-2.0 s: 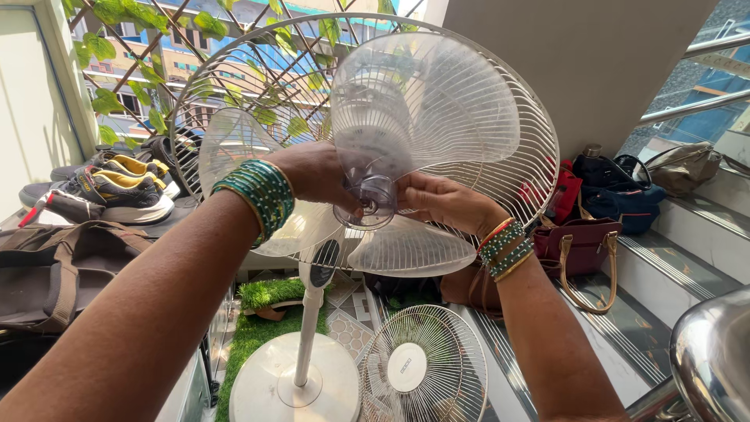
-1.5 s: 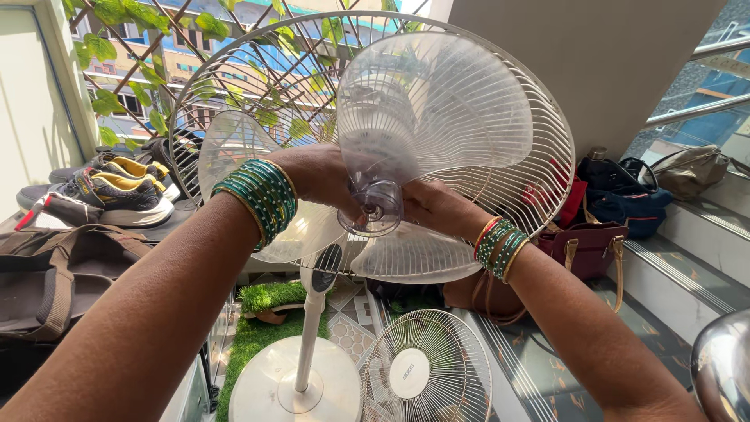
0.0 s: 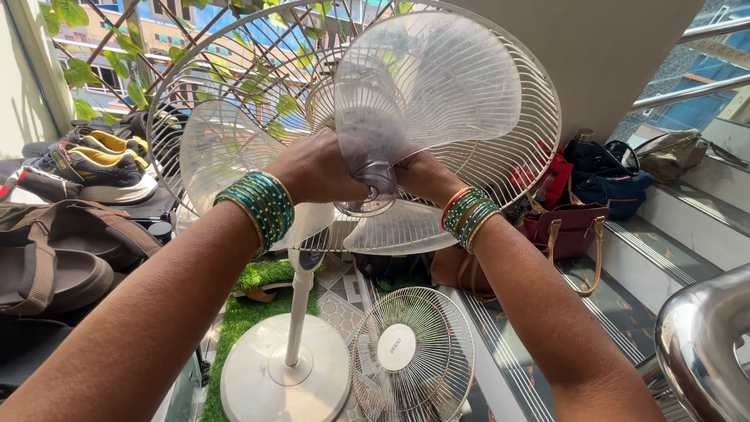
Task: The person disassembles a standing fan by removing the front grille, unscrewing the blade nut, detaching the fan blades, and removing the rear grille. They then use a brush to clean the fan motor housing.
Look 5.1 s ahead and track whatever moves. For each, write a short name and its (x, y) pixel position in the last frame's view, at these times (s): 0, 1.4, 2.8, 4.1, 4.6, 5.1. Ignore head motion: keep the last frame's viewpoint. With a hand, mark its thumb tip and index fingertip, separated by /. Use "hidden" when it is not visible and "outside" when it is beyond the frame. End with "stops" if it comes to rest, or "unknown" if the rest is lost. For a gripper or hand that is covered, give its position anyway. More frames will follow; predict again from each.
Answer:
translucent three-blade fan propeller: (370, 188) (328, 351) outside outside outside outside
left hand: (364, 193)/(377, 159) (318, 359)/(344, 314) outside outside outside outside
right hand: (379, 171)/(372, 163) (380, 194)/(368, 170) outside outside/(479, 416) (463, 415)/(460, 407) (485, 420)/(453, 395)

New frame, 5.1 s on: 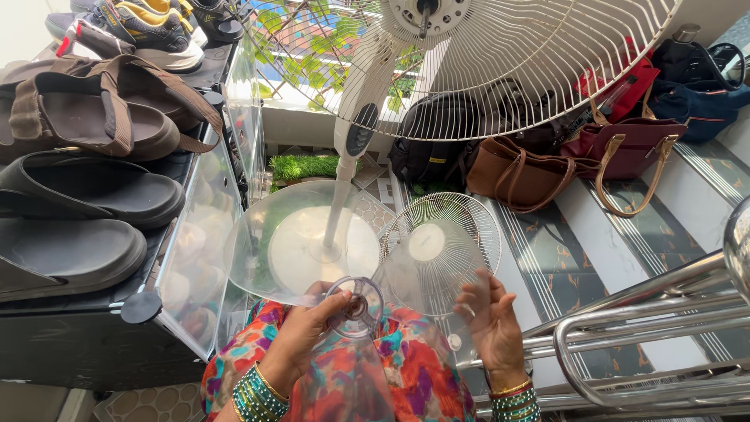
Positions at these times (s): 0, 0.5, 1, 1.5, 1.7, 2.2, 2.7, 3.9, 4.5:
translucent three-blade fan propeller: (353, 308) (345, 282) (374, 277) (466, 232) (479, 229) (442, 256) (416, 302) (419, 314) hidden
left hand: (344, 293)/(348, 290) (332, 281)/(340, 279) (350, 289)/(358, 292) (302, 292)/(295, 284) (292, 300)/(284, 292) (288, 310)/(283, 303) (284, 313)/(280, 307) (298, 308)/(296, 303) (349, 204)/(339, 184)
right hand: (508, 294)/(480, 276) (412, 367)/(392, 328) (416, 364)/(411, 329) (478, 300)/(481, 276) (482, 287)/(489, 267) (453, 309)/(459, 289) (432, 341)/(434, 321) (433, 359)/(439, 349) (433, 161)/(441, 147)

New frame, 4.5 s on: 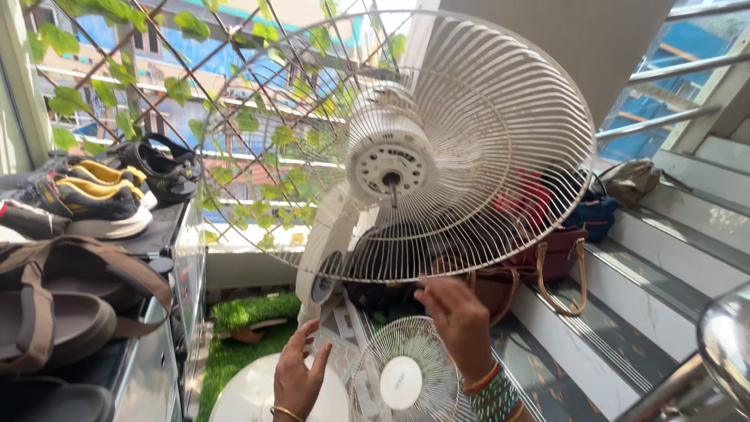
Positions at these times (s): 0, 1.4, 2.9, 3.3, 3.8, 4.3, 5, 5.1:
left hand: (328, 348)/(314, 325) (308, 341)/(307, 330) (308, 338)/(311, 330) (307, 336)/(310, 327) (350, 244)/(352, 224) (371, 213)/(379, 172) (365, 223)/(371, 192) (367, 217)/(372, 174)
right hand: (420, 297)/(425, 282) (390, 188)/(368, 169) (398, 193)/(393, 165) (374, 189)/(395, 162) (408, 196)/(415, 176) (412, 212)/(424, 174) (419, 202)/(414, 177) (419, 211)/(417, 185)

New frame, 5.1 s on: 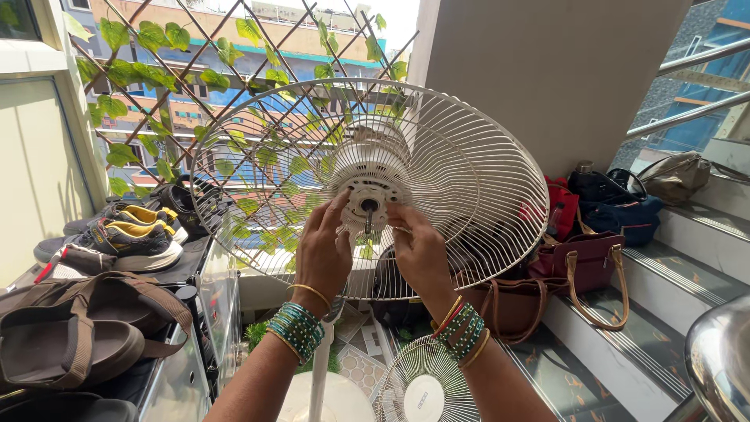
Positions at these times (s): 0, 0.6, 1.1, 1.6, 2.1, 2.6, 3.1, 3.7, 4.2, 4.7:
white plastic lobed lock nut: (369, 205) (365, 208) (368, 207) (369, 204) (369, 203) (371, 203) (365, 210) (372, 212) (364, 221) (424, 293)
left hand: (345, 235)/(345, 196) (362, 257)/(367, 234) (353, 237)/(353, 191) (372, 248)/(356, 207) (354, 235)/(347, 193) (366, 244)/(357, 209) (377, 247)/(370, 217) (371, 242)/(368, 225) (362, 230)/(351, 215) (351, 296)/(319, 264)
right hand: (396, 226)/(391, 202) (375, 224)/(353, 197) (390, 241)/(390, 207) (389, 229)/(381, 188) (391, 237)/(393, 202) (394, 231)/(389, 191) (378, 215)/(372, 195) (385, 229)/(394, 206) (381, 230)/(380, 216) (444, 297)/(435, 281)

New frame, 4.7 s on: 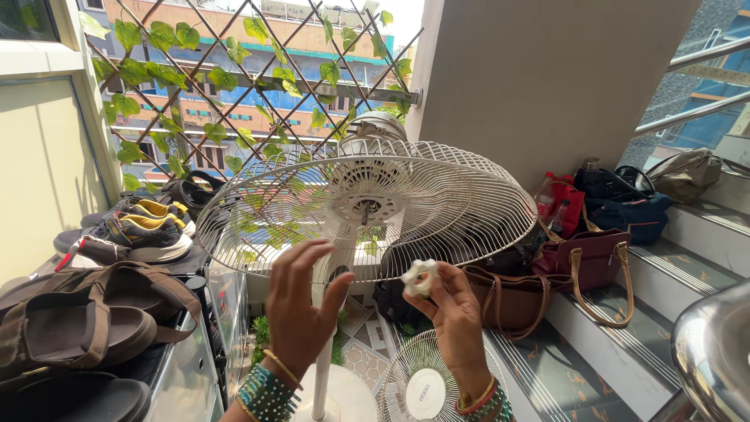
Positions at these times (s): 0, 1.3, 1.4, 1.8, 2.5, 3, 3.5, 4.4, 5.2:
white rear wire grille with open center ring: (367, 206) (378, 221) (372, 231) (334, 309) outside outside outside outside outside
white plastic lobed lock nut: (421, 278) (506, 285) (504, 292) (487, 341) hidden hidden outside outside outside
left hand: (351, 274)/(322, 244) (182, 161)/(202, 165) (168, 170)/(191, 173) (64, 240)/(95, 226) outside unknown
right hand: (439, 281)/(432, 267) (516, 254)/(505, 253) (515, 262)/(503, 261) (496, 310)/(484, 310) outside/(349, 415) outside outside outside outside

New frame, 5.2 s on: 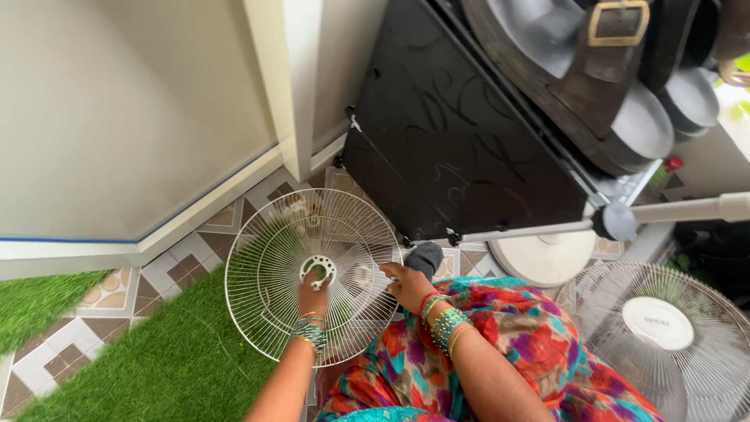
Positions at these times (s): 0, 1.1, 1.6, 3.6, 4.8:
white rear wire grille with open center ring: (318, 272) (490, 278) hidden hidden hidden
left hand: (326, 277)/(310, 269) (531, 287)/(534, 284) (641, 318)/(644, 309) (599, 332)/(598, 324) (658, 297)/(664, 281)
right hand: (391, 287)/(383, 267) (570, 325)/(581, 309) outside unknown

